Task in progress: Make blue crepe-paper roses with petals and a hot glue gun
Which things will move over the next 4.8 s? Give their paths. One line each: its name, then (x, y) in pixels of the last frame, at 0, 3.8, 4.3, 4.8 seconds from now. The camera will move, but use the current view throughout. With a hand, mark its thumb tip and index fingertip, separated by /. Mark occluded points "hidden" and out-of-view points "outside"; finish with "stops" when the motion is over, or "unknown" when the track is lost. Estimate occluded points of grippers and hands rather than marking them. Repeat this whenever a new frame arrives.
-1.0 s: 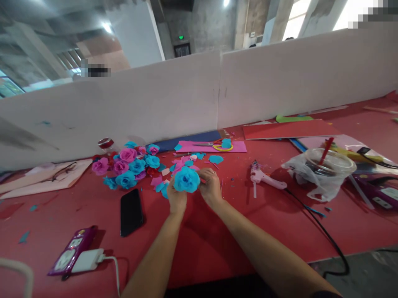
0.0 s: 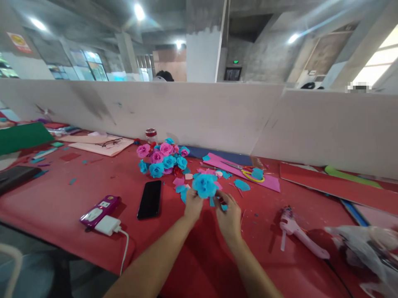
right hand: (216, 197)/(213, 191) (175, 133)/(171, 133) (195, 164)/(194, 169) (223, 229)/(222, 239)

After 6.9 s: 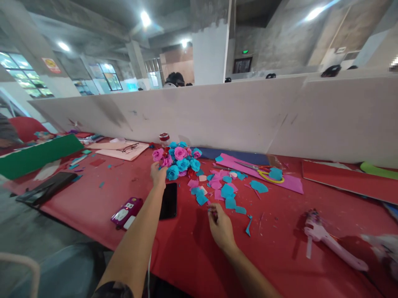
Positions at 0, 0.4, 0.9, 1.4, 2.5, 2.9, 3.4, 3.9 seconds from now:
pink crepe-paper rose: (166, 161) (166, 161) (168, 161) (164, 162) (187, 177) (201, 187) (197, 180) (213, 199)
left hand: (167, 168)/(160, 162) (163, 174)/(158, 168) (170, 164)/(166, 165) (160, 160)/(158, 162) (187, 181)/(188, 183) (199, 191)/(199, 190) (200, 195)/(191, 178) (217, 212)/(206, 186)
right hand: (211, 212)/(209, 209) (210, 213)/(208, 210) (210, 214)/(206, 214) (209, 213)/(205, 214) (212, 211)/(213, 210) (214, 201)/(217, 198) (204, 196)/(208, 195) (210, 206)/(211, 201)

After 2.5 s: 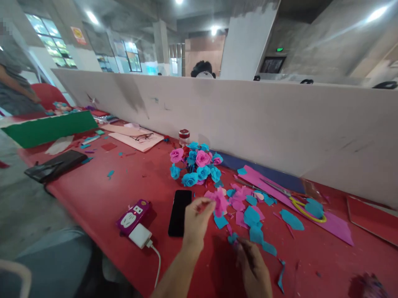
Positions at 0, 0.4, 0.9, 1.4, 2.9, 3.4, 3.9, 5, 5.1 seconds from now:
pink crepe-paper rose: (219, 201) (238, 222) (237, 214) (246, 239) (232, 156) (228, 157) (232, 156) (228, 159) (228, 159)
left hand: (214, 203)/(214, 205) (228, 220)/(229, 220) (232, 229)/(218, 198) (258, 266)/(241, 218) (243, 163)/(238, 154) (238, 155)/(234, 151) (250, 171)/(254, 166) unknown
right hand: (238, 246)/(236, 241) (242, 233)/(243, 227) (232, 227)/(237, 225) (243, 247)/(241, 237) unknown

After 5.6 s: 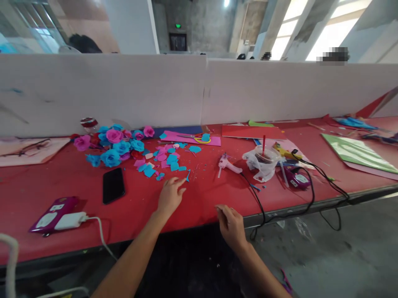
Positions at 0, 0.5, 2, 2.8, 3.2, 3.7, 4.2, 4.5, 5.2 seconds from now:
left hand: (183, 188)/(186, 180) (172, 170)/(173, 165) (155, 197)/(160, 195) (122, 202)/(125, 205) (81, 192)/(83, 196) (86, 178)/(90, 182) (124, 196)/(131, 191) (127, 193)/(133, 189) (157, 187)/(161, 183)
right hand: (220, 210)/(215, 209) (207, 198)/(203, 196) (196, 184)/(194, 185) (166, 190)/(165, 193) (123, 171)/(125, 168) (119, 169)/(122, 168) (128, 163)/(126, 169) (131, 171)/(132, 170) (172, 159)/(173, 166)

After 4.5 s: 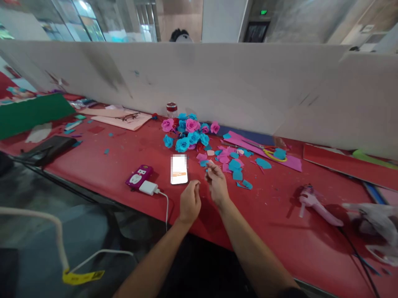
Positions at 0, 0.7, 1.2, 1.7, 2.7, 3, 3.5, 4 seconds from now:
thin flower stem stick: hidden hidden (253, 173) (248, 170) (244, 168) (232, 170) (232, 171) (219, 158)
left hand: (197, 187)/(202, 185) (224, 193)/(229, 191) (252, 172)/(253, 176) (247, 173)/(248, 174) (245, 167)/(244, 168) (237, 163)/(232, 164) (236, 165)/(232, 163) (217, 156)/(215, 153)
right hand: (207, 168)/(206, 166) (256, 173)/(249, 178) (263, 166)/(257, 169) (256, 166)/(250, 170) (245, 169)/(241, 177) (235, 177)/(231, 175) (233, 180)/(229, 177) (239, 177)/(235, 178)

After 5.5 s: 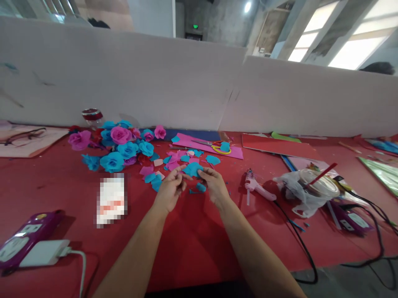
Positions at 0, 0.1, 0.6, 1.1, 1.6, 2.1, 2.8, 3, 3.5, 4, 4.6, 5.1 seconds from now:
thin flower stem stick: (188, 176) (190, 178) (190, 181) (174, 174) (187, 179) (187, 178) (188, 175) (188, 177) (178, 175) (186, 178) (187, 177) (188, 186)
small blue crepe-paper petal: (201, 188) (201, 188) (201, 188) (201, 187) (193, 181) (192, 178) (192, 179) (191, 178) (185, 173) (194, 174) (191, 177) (196, 189)
left hand: (184, 175)/(186, 168) (189, 177)/(189, 168) (192, 178)/(192, 178) (179, 172)/(179, 177) (191, 179)/(188, 181) (192, 179)/(189, 180) (188, 178)/(189, 173) (192, 180)/(189, 177) (184, 173)/(179, 174) (189, 178)/(187, 177) (193, 179)/(189, 178) (193, 187)/(192, 187)
right hand: (198, 171)/(198, 172) (199, 170)/(199, 171) (197, 171)/(196, 174) (205, 186)/(203, 185) (196, 179)/(195, 176) (194, 174)/(195, 171) (193, 174)/(193, 178) (195, 171)/(193, 177) (198, 176)/(194, 176) (197, 172)/(195, 174) (193, 173)/(191, 175) (263, 194)/(258, 185)

